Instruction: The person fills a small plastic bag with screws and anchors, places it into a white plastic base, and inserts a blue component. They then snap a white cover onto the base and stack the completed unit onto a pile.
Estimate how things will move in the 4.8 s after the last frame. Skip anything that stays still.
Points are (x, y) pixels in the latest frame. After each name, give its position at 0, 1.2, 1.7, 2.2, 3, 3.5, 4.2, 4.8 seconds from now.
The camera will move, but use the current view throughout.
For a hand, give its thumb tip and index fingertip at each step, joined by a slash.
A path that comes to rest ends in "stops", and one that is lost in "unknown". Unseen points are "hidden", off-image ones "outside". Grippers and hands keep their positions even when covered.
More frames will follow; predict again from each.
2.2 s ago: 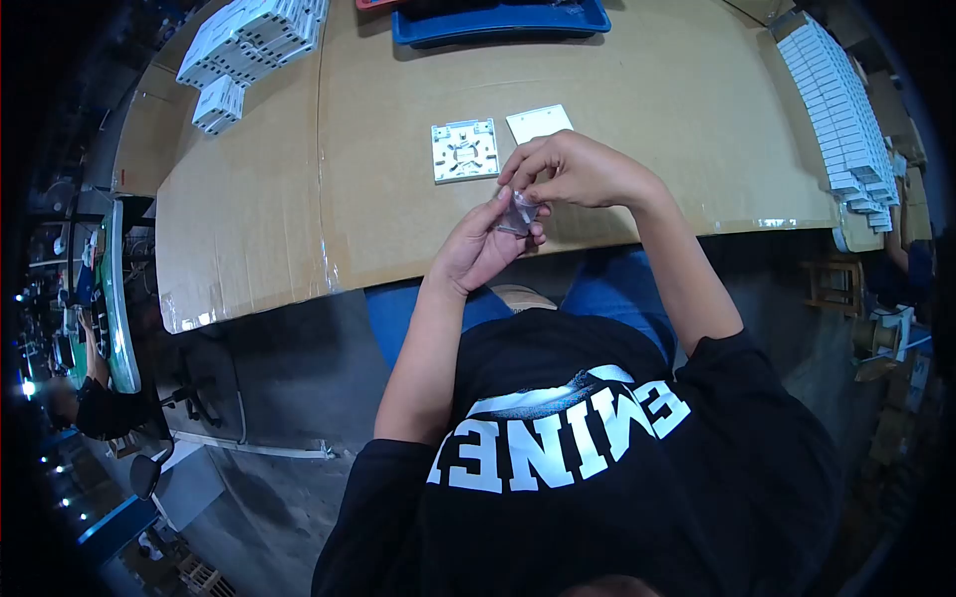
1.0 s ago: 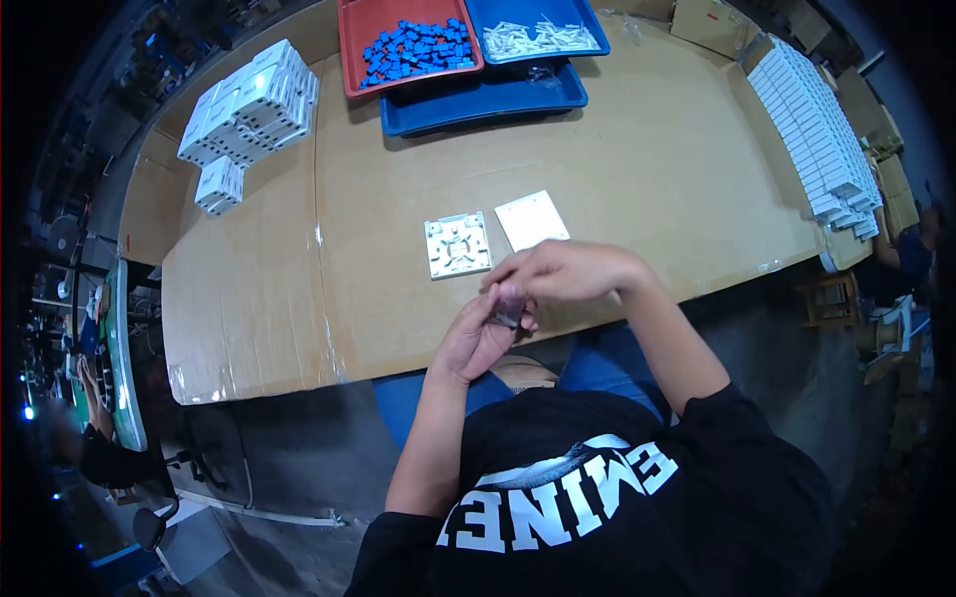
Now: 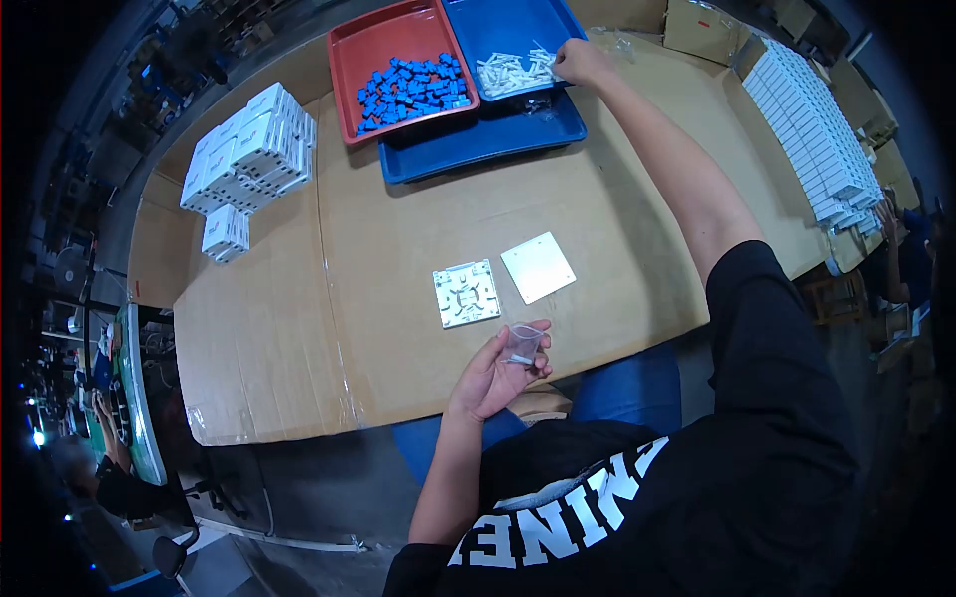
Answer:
small clear plastic bag: (521, 345) (524, 346) (520, 344) (523, 351) (523, 366) (523, 367) (525, 344) (528, 342)
small metal screw: (541, 48) (562, 64) (549, 295) hidden hidden hidden hidden hidden
right hand: (562, 68)/(557, 65) (592, 80)/(584, 75) (553, 288)/(545, 275) (541, 334)/(537, 327) (517, 363)/(527, 368) (516, 359)/(513, 357) (501, 74)/(500, 67) (486, 70)/(485, 64)

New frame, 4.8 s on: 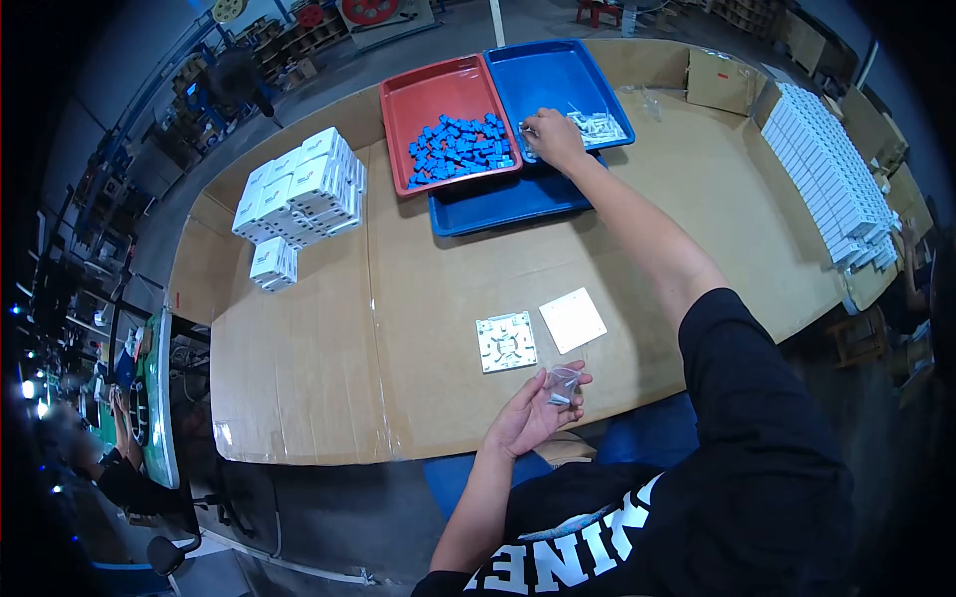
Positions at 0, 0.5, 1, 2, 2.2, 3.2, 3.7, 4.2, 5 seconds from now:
white wall anchor: hidden (556, 92) (582, 311) hidden hidden hidden hidden hidden hidden
thin clear tube: hidden hidden hidden hidden hidden hidden (576, 110) (568, 100) (686, 252)
left hand: (539, 370)/(580, 365) (543, 374)/(582, 370) (538, 374)/(575, 367) (547, 378)/(573, 378) (544, 379)/(571, 374) (537, 372)/(580, 369) (541, 382)/(579, 379) (539, 384)/(584, 381) (536, 389)/(581, 369)
right hand: (527, 133)/(526, 127) (578, 94)/(567, 88) (589, 308)/(584, 297) (571, 384)/(568, 389) (556, 389)/(557, 393) (575, 264)/(566, 270) (586, 115)/(589, 112) (576, 107)/(574, 109) (696, 282)/(672, 279)

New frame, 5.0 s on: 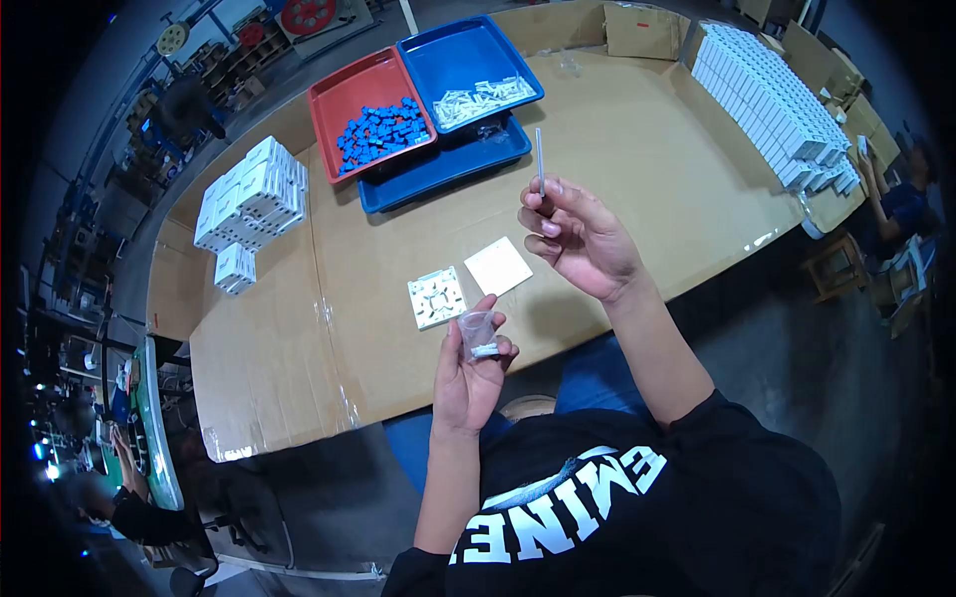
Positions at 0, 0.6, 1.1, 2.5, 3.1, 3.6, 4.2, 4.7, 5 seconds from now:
thin clear tube: (539, 160) (501, 284) hidden (485, 336) hidden hidden hidden hidden hidden
left hand: (444, 323)/(488, 301) (443, 322)/(483, 308) (468, 325)/(503, 322) (466, 328)/(467, 320) (460, 327)/(459, 322) (463, 330)/(463, 322) (476, 327)/(476, 321) (471, 329)/(474, 322) (461, 329)/(475, 322)
right hand: (558, 185)/(533, 188) (522, 269)/(516, 260) (495, 323)/(491, 320) (500, 316)/(494, 308) (495, 319)/(489, 312) (490, 320)/(485, 312) (490, 322)/(486, 319) (493, 319)/(488, 316) (499, 318)/(493, 315)

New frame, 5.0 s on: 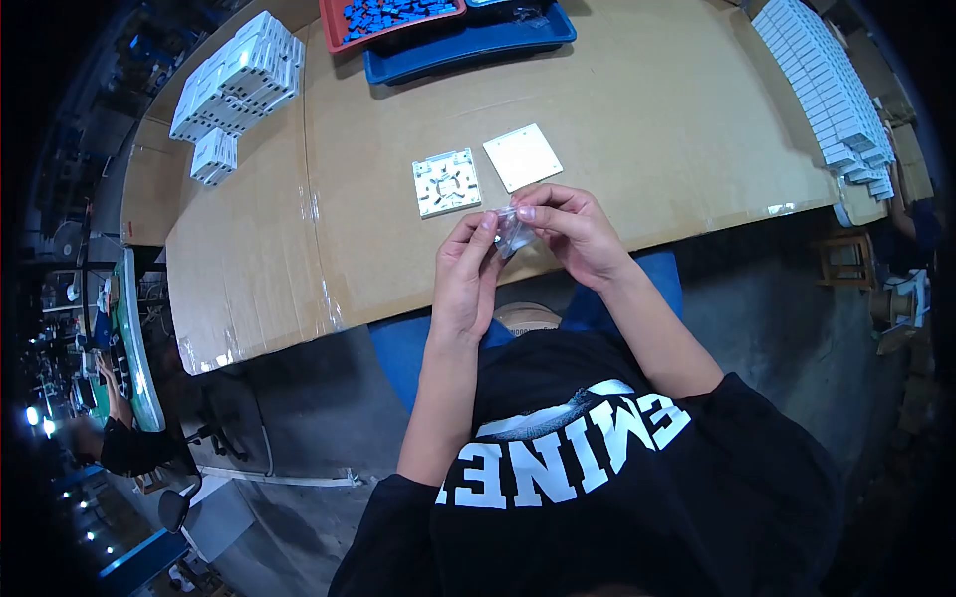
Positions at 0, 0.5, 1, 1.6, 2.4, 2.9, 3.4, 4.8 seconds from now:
small clear plastic bag: (512, 233) (508, 226) (515, 223) (509, 220) (504, 227) (508, 227) (507, 223) (444, 184)
left hand: (479, 220)/(496, 213) (485, 227)/(502, 220) (493, 222)/(490, 221) (494, 226)/(487, 205) (499, 235)/(475, 205) (501, 235)/(485, 211) (487, 230)/(476, 207) (428, 186)/(424, 178)
right hand: (529, 212)/(522, 207) (532, 213)/(521, 198) (517, 233)/(505, 206) (520, 219)/(511, 202) (514, 228)/(507, 203) (518, 227)/(511, 210) (521, 226)/(516, 197) (464, 174)/(460, 161)

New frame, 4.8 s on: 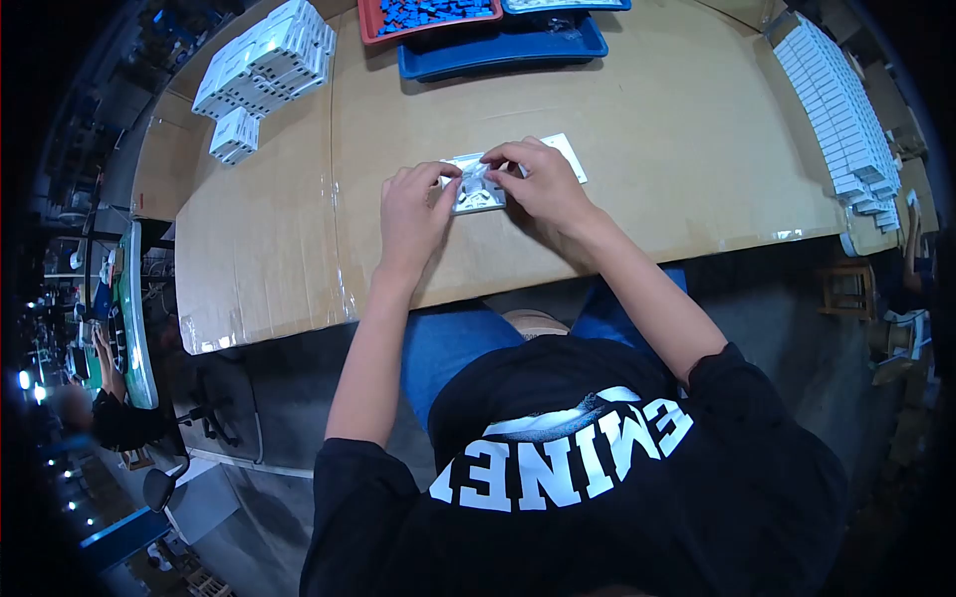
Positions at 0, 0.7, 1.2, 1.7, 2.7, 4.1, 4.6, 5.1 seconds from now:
small blue component: hidden hidden hidden hidden hidden outside outside (453, 164)
left hand: (458, 185)/(455, 176) (467, 220)/(463, 194) (473, 225)/(469, 188) (472, 222)/(468, 186) (470, 217)/(441, 152) (465, 216)/(450, 157) (466, 217)/(451, 157) (475, 215)/(434, 161)
right hand: (494, 176)/(490, 163) (494, 184)/(494, 178) (494, 184)/(485, 176) (497, 184)/(490, 177) (481, 4)/(473, 4) outside outside (468, 176)/(459, 157)

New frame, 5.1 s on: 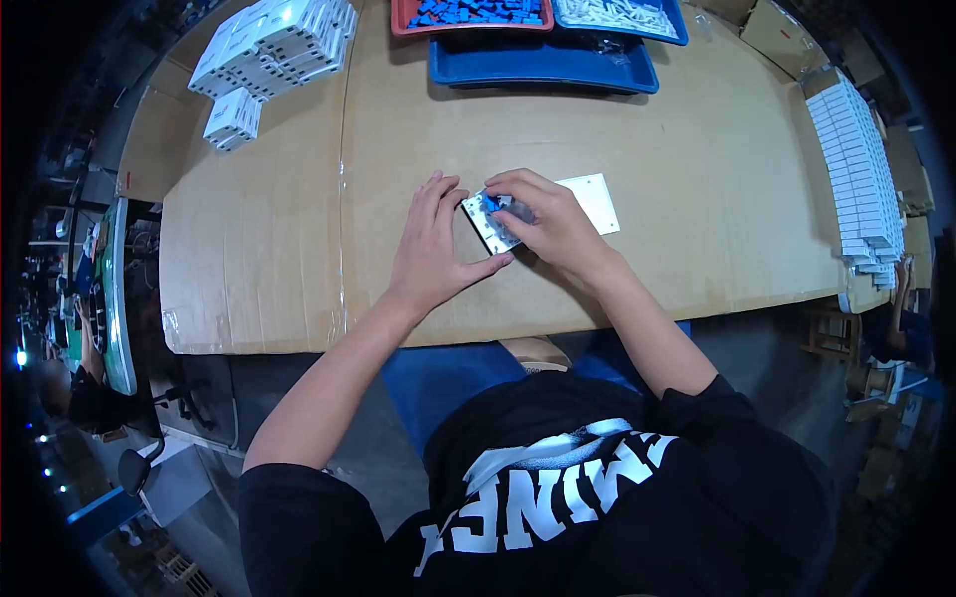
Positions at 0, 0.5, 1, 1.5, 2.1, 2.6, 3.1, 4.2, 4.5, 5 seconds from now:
small clear plastic bag: (494, 225) (494, 225) (494, 225) (494, 225) (494, 225) (472, 267) (496, 269) (569, 311) stops
white square plastic base: (494, 219) (494, 223) (495, 223) (506, 212) (506, 210) (472, 264) (495, 266) (565, 307) stops
white square cover: (590, 203) (590, 203) (590, 203) (590, 203) (615, 258) (599, 256) (584, 303) (651, 259) (624, 285) (585, 291)
small blue component: (490, 203) (475, 203) (473, 203) (482, 192) (488, 195) (515, 276) (532, 279) (606, 336) stops
left hand: (502, 257)/(464, 192) (499, 255)/(463, 187) (497, 251)/(461, 190) (495, 254)/(466, 190) (537, 249)/(482, 191) (422, 262)/(495, 227) (456, 259)/(528, 245) (533, 290)/(602, 288) (536, 289)/(604, 286) (535, 288)/(593, 284)
right hand: (503, 217)/(496, 194) (488, 213)/(475, 194) (489, 213)/(474, 196) (520, 216)/(504, 191) (610, 274)/(607, 247) (594, 261)/(605, 228) (576, 295)/(591, 241) (696, 235)/(635, 207) (635, 273)/(589, 244) (592, 298)/(562, 274)

